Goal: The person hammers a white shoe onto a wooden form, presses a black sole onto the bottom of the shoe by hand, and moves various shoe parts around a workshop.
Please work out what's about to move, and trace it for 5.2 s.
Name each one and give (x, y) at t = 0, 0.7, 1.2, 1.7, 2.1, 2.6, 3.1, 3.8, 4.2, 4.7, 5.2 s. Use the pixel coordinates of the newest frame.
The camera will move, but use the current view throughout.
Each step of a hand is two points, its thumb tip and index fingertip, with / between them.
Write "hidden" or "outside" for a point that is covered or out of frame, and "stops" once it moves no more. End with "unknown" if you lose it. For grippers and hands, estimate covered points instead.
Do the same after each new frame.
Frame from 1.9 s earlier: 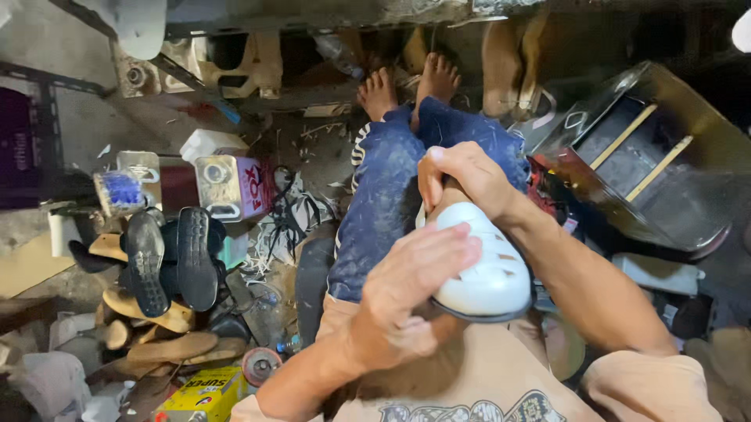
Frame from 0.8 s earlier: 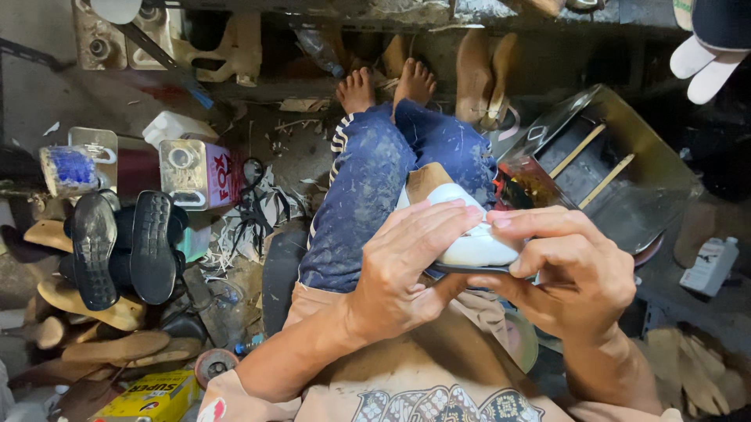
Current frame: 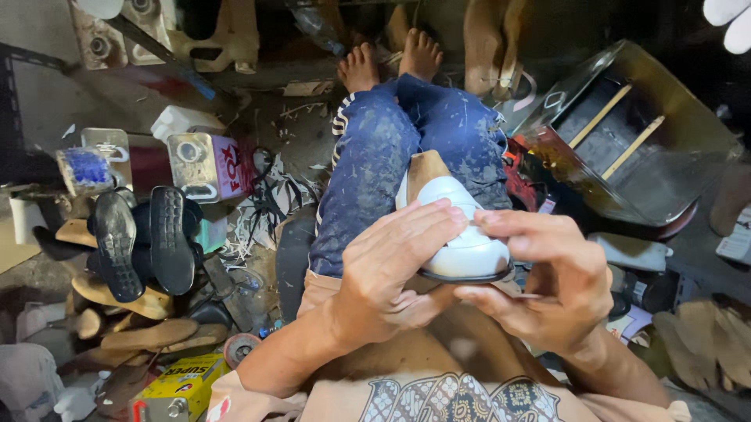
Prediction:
white shoe with black sole on wooden last: (452, 225) (449, 225) (446, 227) (441, 232) (439, 236) (430, 237) (435, 197) (431, 190) (432, 192) (433, 171) (440, 181)
left hand: (469, 284)/(460, 229) (466, 288)/(457, 228) (464, 293)/(451, 236) (458, 312)/(397, 207) (452, 313)/(384, 201) (422, 310)/(410, 248) (421, 275)/(398, 217) (422, 263)/(401, 217) (422, 264)/(400, 219) (434, 197)/(415, 174) (438, 225)/(423, 198)
right hand: (464, 301)/(525, 248) (457, 296)/(506, 278) (460, 315)/(526, 195) (477, 320)/(531, 204) (469, 323)/(519, 205) (496, 288)/(529, 179) (446, 216)/(454, 145) (434, 227)/(455, 134) (431, 230)/(457, 127) (457, 221)/(472, 171) (460, 232)/(476, 189)

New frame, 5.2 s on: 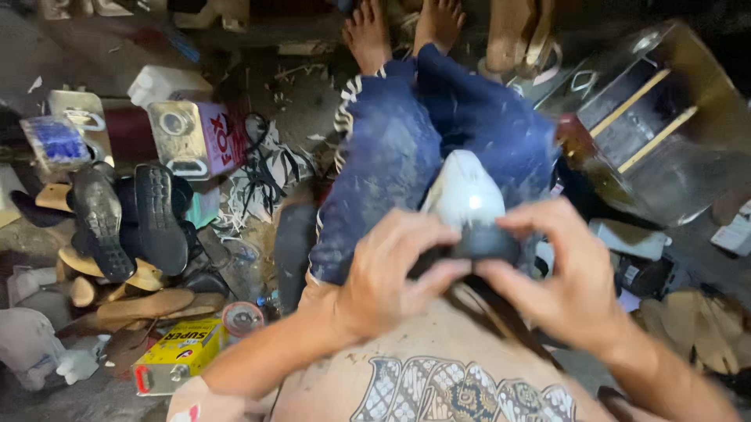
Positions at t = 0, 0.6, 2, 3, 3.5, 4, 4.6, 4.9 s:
white shoe with black sole on wooden last: (469, 211) (462, 202) (464, 185) (459, 213) (461, 207) (470, 203) (460, 206) (454, 208)
left hand: (466, 270)/(451, 237) (468, 248)/(442, 221) (467, 226)/(446, 173) (394, 283)/(368, 228) (398, 260)/(381, 210) (425, 247)/(408, 204) (425, 250)/(406, 207) (420, 253)/(402, 212)
right hand: (484, 264)/(508, 220) (477, 255)/(495, 223) (477, 251)/(491, 160) (532, 222)/(539, 168) (532, 219)/(566, 164) (518, 234)/(573, 205) (476, 241)/(520, 209) (479, 241)/(539, 160)

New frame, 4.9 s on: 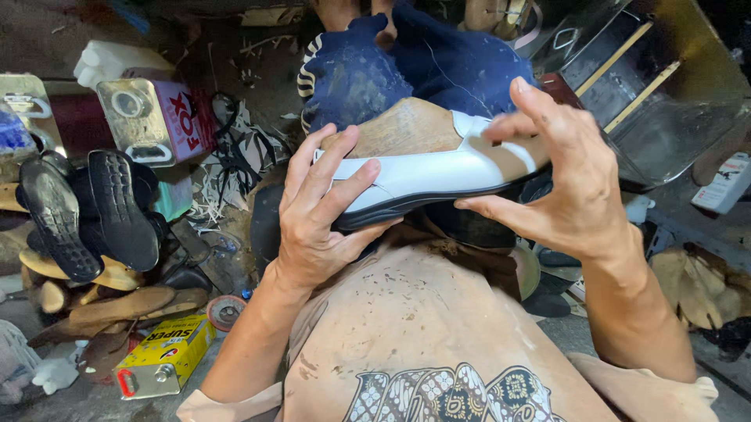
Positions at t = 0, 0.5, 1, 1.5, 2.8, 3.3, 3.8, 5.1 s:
white shoe with black sole on wooden last: (432, 164) (435, 167) (426, 165) (431, 169) (441, 175) (450, 193) (492, 253) (418, 220)
left hand: (398, 219)/(374, 172) (375, 222)/(350, 171) (381, 221)/(359, 167) (375, 225)/(353, 174) (370, 227)/(350, 177) (378, 226)/(357, 175) (491, 347)/(440, 288) (381, 335)/(342, 296)
right hand: (461, 200)/(523, 97) (536, 187)/(599, 105) (501, 201)/(542, 180) (495, 214)/(546, 92) (527, 216)/(572, 113) (533, 228)/(587, 143) (517, 309)/(658, 195) (400, 314)/(422, 292)

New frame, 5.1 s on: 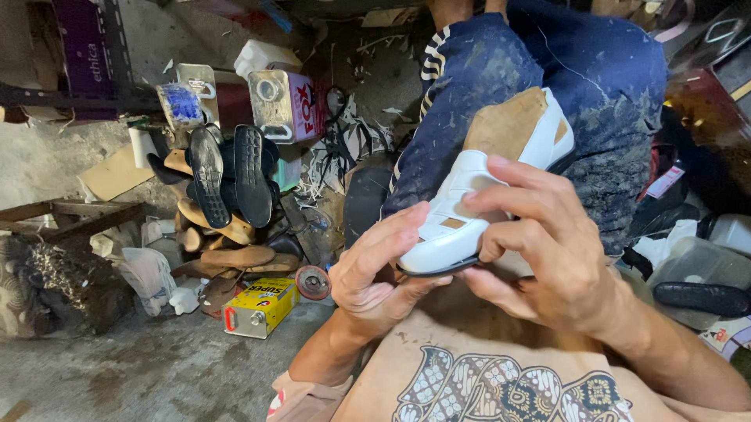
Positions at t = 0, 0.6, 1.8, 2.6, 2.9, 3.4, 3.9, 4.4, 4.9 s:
white shoe with black sole on wooden last: (493, 182) (490, 184) (475, 165) (460, 168) (457, 166) (471, 203) (456, 146) (491, 98) (487, 103)
metal cobbler's hammer with wooden handle: hidden hidden hidden hidden hidden hidden hidden (658, 234) (628, 275)
left hand: (442, 284)/(412, 239) (439, 280)/(408, 243) (378, 242)/(363, 209) (377, 239)/(361, 206) (376, 236)/(361, 204) (458, 229)/(453, 177) (436, 156)/(422, 110) (520, 105)/(467, 75) (488, 89)/(472, 68)
right hand: (463, 270)/(488, 252) (457, 278)/(481, 172) (584, 184)/(644, 106) (496, 180)/(520, 182) (485, 189)/(501, 148) (663, 11)/outside outside (593, 221)/(601, 196) (565, 255)/(580, 226)

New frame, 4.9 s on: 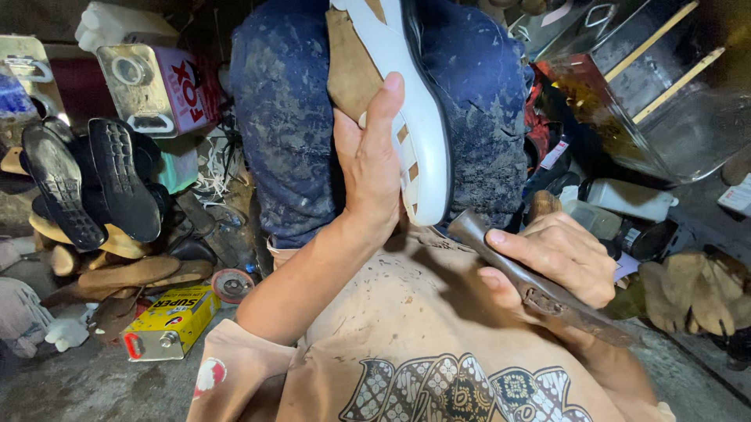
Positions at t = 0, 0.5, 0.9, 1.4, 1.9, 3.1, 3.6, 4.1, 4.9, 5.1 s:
white shoe with black sole on wooden last: (393, 103) (397, 104) (402, 107) (402, 110) (403, 113) (404, 112) (405, 111) (405, 125) (409, 121) (412, 119)
metal cobbler's hammer with wooden handle: (540, 287) (544, 279) (570, 269) (551, 272) (568, 254) (566, 244) (573, 209) (558, 267) (560, 238) (565, 224)
left hand: (391, 91)/(373, 58) (392, 92)/(358, 62) (402, 99)/(351, 65) (407, 110)/(364, 75) (412, 117)/(366, 79) (416, 132)/(371, 88) (418, 135)/(377, 94) (403, 151)/(374, 107) (402, 163)/(372, 115) (405, 163)/(369, 111)
right hand: (482, 269)/(495, 239) (480, 253)/(489, 230) (486, 252)/(489, 229) (488, 247)/(496, 225) (489, 242)/(489, 218) (503, 228)/(508, 204) (484, 211)/(487, 196) (494, 250)/(502, 225) (486, 229)/(491, 208) (485, 221)/(488, 200)

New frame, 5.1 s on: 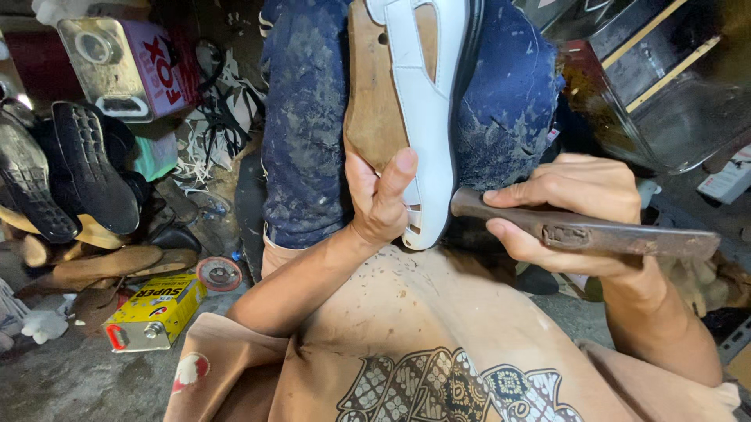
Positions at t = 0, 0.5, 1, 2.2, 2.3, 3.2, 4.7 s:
white shoe with black sole on wooden last: (413, 114) (418, 114) (420, 114) (427, 117) (428, 113) (424, 163) (425, 178)
metal cobbler's hammer with wooden handle: (573, 232) (571, 224) (583, 220) (585, 194) (588, 185) (568, 228) (563, 258)
left hand: (406, 162)/(366, 103) (410, 164)/(371, 103) (409, 164)/(379, 106) (409, 172)/(386, 113) (411, 169)/(385, 111) (409, 201)/(381, 144) (420, 159)/(386, 93)
right hand: (490, 226)/(492, 204) (498, 215)/(502, 194) (502, 210)/(511, 184) (504, 186)/(513, 165) (499, 180)/(511, 164) (487, 218)/(497, 202) (500, 229)/(519, 205)

